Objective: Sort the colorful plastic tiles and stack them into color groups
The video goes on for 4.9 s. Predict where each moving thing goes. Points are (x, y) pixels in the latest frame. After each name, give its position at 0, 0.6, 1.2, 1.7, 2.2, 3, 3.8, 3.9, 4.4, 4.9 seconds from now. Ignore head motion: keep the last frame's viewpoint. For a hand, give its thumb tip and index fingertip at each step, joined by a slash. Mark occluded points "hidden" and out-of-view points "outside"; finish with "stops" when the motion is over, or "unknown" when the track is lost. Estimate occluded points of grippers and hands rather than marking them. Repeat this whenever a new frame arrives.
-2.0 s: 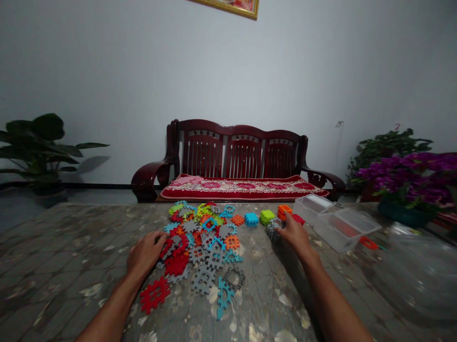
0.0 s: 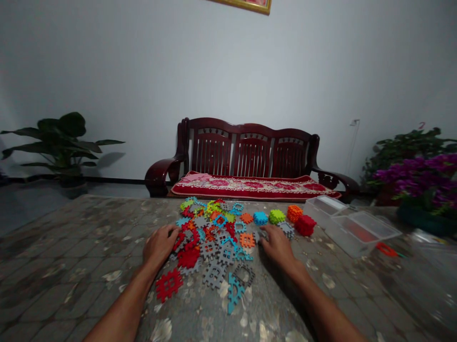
gray perforated square tile: (225, 255) (225, 255) (226, 253) (283, 225) stops
right hand: (263, 238)/(259, 228) (256, 244)/(251, 245) (231, 265)/(226, 247) (279, 227)/(276, 207) (294, 228)/(288, 212) (270, 229)/(275, 214) (263, 240)/(264, 226) (263, 241)/(263, 226) (279, 226)/(287, 214) (281, 227)/(288, 216)

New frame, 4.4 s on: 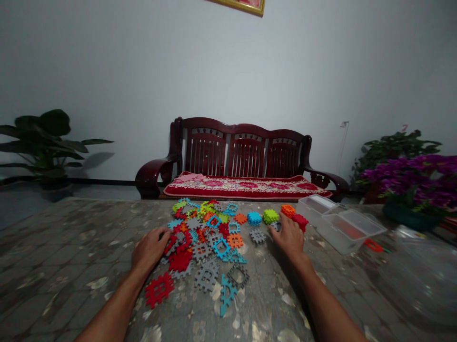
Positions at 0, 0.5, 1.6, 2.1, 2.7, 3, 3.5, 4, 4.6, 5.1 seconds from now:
gray perforated square tile: hidden hidden hidden (219, 233) (238, 242) (237, 242) (279, 220) (279, 226) stops
right hand: (272, 226)/(280, 214) (274, 227)/(282, 215) (217, 238)/(217, 231) (224, 236)/(218, 226) (242, 248)/(240, 233) (239, 249)/(238, 233) (281, 223)/(288, 214) (283, 227)/(290, 217) (239, 240)/(234, 230) (212, 251)/(204, 245)

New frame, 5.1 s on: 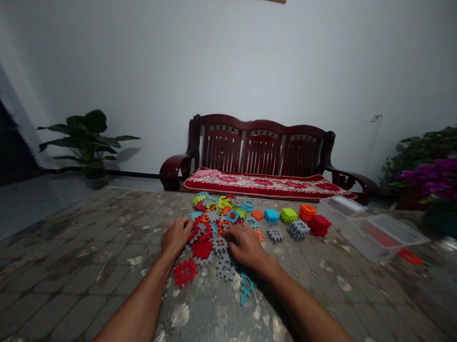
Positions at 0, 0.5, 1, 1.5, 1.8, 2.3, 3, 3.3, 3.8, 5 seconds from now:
gray square frame tile: (220, 244) (218, 242) (226, 238) (233, 234) (237, 232) (259, 236) (274, 228) (276, 230) (275, 231) hidden
right hand: (232, 243)/(224, 237) (220, 246)/(221, 247) (218, 247)/(217, 246) (221, 246)/(220, 245) (243, 239)/(235, 236) (258, 241)/(255, 228) (275, 234)/(280, 219) (277, 235)/(282, 221) (275, 234)/(282, 219) (257, 244)/(254, 234)

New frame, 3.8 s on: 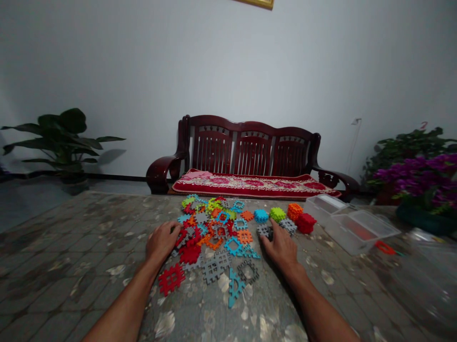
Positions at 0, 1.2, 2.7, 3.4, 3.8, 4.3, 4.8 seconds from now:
gray perforated square tile: (221, 259) (221, 259) (247, 239) (286, 216) (286, 223) stops
right hand: (264, 234)/(270, 219) (246, 245)/(243, 235) (247, 242)/(251, 225) (287, 219)/(291, 207) (291, 222)/(295, 212) (268, 233)/(263, 226) (254, 286)/(240, 264)

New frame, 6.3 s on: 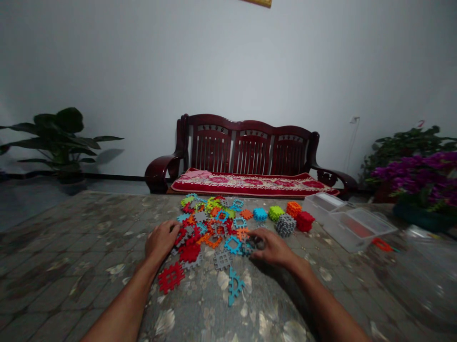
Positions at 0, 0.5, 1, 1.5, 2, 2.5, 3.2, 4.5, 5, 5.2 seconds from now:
dark gray square frame tile: (252, 243) (263, 228) stops
gray perforated square tile: (222, 258) (222, 258) (222, 258) (222, 258) (222, 259) (240, 242) (240, 242) (286, 219) stops
right hand: (255, 253)/(248, 234) (262, 232)/(266, 223) (262, 235)/(268, 224) (262, 234)/(268, 224) (218, 273)/(220, 253) (245, 230)/(239, 226) (243, 251)/(239, 230) (282, 221)/(290, 207) stops

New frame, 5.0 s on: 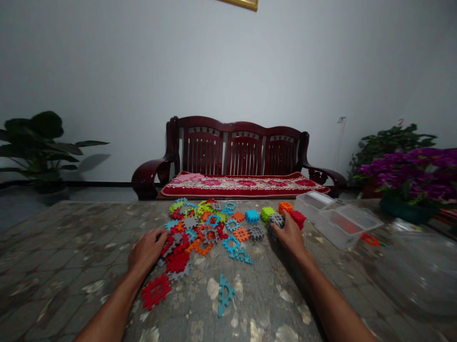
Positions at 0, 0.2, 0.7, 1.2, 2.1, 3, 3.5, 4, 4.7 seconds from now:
gray perforated square tile: hidden hidden hidden (207, 236) (220, 242) (277, 216) (276, 219) stops
right hand: (273, 223)/(281, 210) (272, 225)/(282, 208) (249, 232)/(244, 222) (211, 240)/(210, 240) (223, 250)/(219, 228) (277, 217)/(285, 210) (273, 222)/(284, 210) (272, 226)/(287, 209) (276, 234)/(289, 215)

